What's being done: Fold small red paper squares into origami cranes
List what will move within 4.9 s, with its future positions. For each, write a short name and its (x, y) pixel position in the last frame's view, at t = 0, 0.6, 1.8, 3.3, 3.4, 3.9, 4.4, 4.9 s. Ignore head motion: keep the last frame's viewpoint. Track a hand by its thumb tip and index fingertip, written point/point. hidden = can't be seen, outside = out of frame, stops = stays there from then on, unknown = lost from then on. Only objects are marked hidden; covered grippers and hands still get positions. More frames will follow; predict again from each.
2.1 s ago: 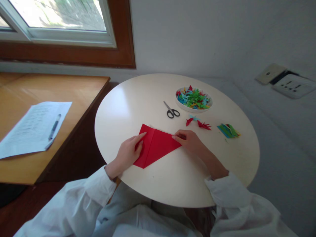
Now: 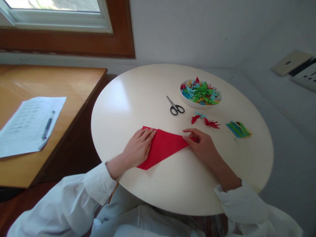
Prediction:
left hand: (150, 144)/(155, 132) (151, 147)/(155, 133) (151, 147)/(155, 133) (149, 151)/(153, 136) stops
right hand: (184, 136)/(183, 132) (185, 138)/(184, 133) (181, 143)/(180, 131) (172, 153)/(171, 143) (172, 153)/(171, 143) (166, 155)/(166, 143) (166, 157)/(167, 146) (158, 158)/(158, 148)

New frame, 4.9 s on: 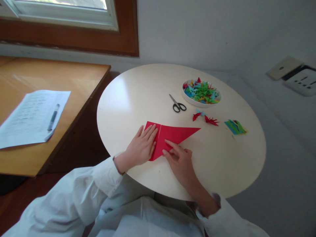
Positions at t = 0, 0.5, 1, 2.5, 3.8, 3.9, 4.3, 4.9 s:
red folded paper triangle: (170, 136) (173, 137) (175, 135) (143, 95) stops
red rectangular paper strip: (151, 140) (151, 140) (152, 140) (149, 142) (156, 135) stops
right hand: (164, 150)/(164, 141) (166, 152)/(166, 143) (170, 151)/(169, 143) (149, 103)/(144, 102) (164, 138)/(162, 133) (165, 141)/(163, 136) (167, 146)/(164, 140) (169, 150)/(164, 143)

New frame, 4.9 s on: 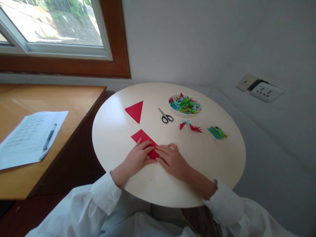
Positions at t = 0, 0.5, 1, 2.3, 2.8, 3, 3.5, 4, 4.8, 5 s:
red rectangular paper strip: (147, 144) (148, 142) (156, 142) stops
left hand: (158, 160)/(156, 149) (154, 155)/(157, 152) (153, 156)/(155, 156) (143, 157)/(148, 155) (157, 177)/(157, 158) (158, 180)/(158, 160) (158, 180)/(159, 160) (156, 179)/(158, 161) (158, 170)/(154, 155) (157, 170)/(153, 155)
right hand: (158, 157)/(153, 152) (160, 157)/(155, 151) (160, 156)/(160, 159) (155, 148)/(156, 152) (154, 147)/(155, 152) (153, 147)/(155, 152) (153, 147)/(155, 151) (154, 147)/(153, 147) (155, 147)/(154, 150) (155, 147)/(154, 150)

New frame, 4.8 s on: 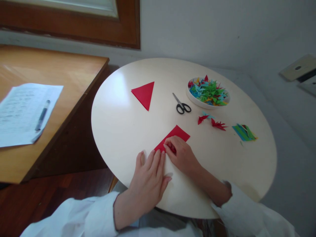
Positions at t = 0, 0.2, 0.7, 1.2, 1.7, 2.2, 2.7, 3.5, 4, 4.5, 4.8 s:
red rectangular paper strip: (171, 138) (171, 139) (173, 140) (173, 142) (174, 143) (174, 144) (175, 149) (176, 155) (171, 144) (169, 138) (169, 137)
left hand: (170, 175)/(165, 154) (169, 174)/(164, 153) (168, 171)/(169, 153) (155, 169)/(157, 153) (162, 152)/(157, 145) (165, 152)/(166, 145) (164, 149)/(167, 146) (162, 151)/(166, 152) (164, 152)/(164, 156) (164, 149)/(160, 154) (163, 148)/(160, 153)
right hand: (167, 144)/(167, 148) (167, 144)/(166, 148) (172, 148)/(171, 147) (173, 148)/(170, 148) (182, 150)/(174, 144) (181, 147)/(180, 135) (184, 149)/(180, 136) (181, 154)/(175, 154) (177, 149)/(173, 152) (174, 146)/(176, 150) (174, 146)/(176, 150)

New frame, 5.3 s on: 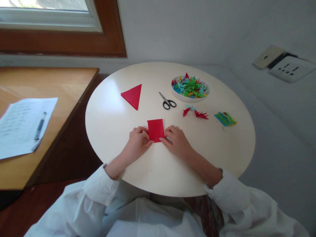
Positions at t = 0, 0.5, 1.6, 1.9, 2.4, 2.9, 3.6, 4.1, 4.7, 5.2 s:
red rectangular paper strip: (156, 130) (155, 131) (153, 132) (152, 132) (152, 133) (151, 133) (153, 147) (153, 151) (159, 154) (159, 156)
left hand: (152, 140)/(149, 143) (150, 141)/(152, 132) (148, 151)/(156, 145) (152, 147)/(156, 143) (150, 145)/(153, 140) (151, 141)/(151, 142) (150, 141)/(152, 143) (152, 143)/(155, 145) (137, 143)/(139, 148) (155, 147)/(160, 151)
right hand: (161, 138)/(164, 140) (161, 138)/(164, 140) (173, 144)/(162, 141) (165, 148)/(156, 143) (157, 141)/(156, 140) (156, 139)/(154, 140) (161, 140)/(160, 144) (163, 143)/(161, 147) (174, 145)/(173, 152) (172, 146)/(171, 153)

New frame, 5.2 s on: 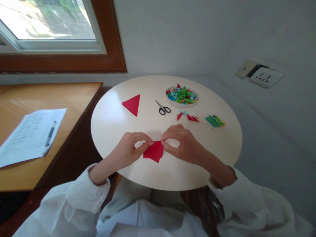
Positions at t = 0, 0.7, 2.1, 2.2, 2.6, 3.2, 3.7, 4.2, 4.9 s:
red rectangular paper strip: (154, 150) (152, 141) (158, 143) (158, 143) (158, 143) (159, 143) stops
left hand: (150, 143)/(154, 147) (148, 138)/(148, 141) (150, 144)/(155, 139) (150, 144)/(155, 139) (149, 144)/(155, 139) (151, 145)/(157, 139) (155, 147)/(157, 138) stops
right hand: (164, 142)/(163, 147) (155, 138)/(152, 136) (164, 134)/(160, 132) (164, 134)/(160, 133) (164, 134)/(160, 136) (165, 136)/(163, 131) (168, 139)/(165, 132) (169, 141)/(165, 132) (171, 144)/(166, 133)

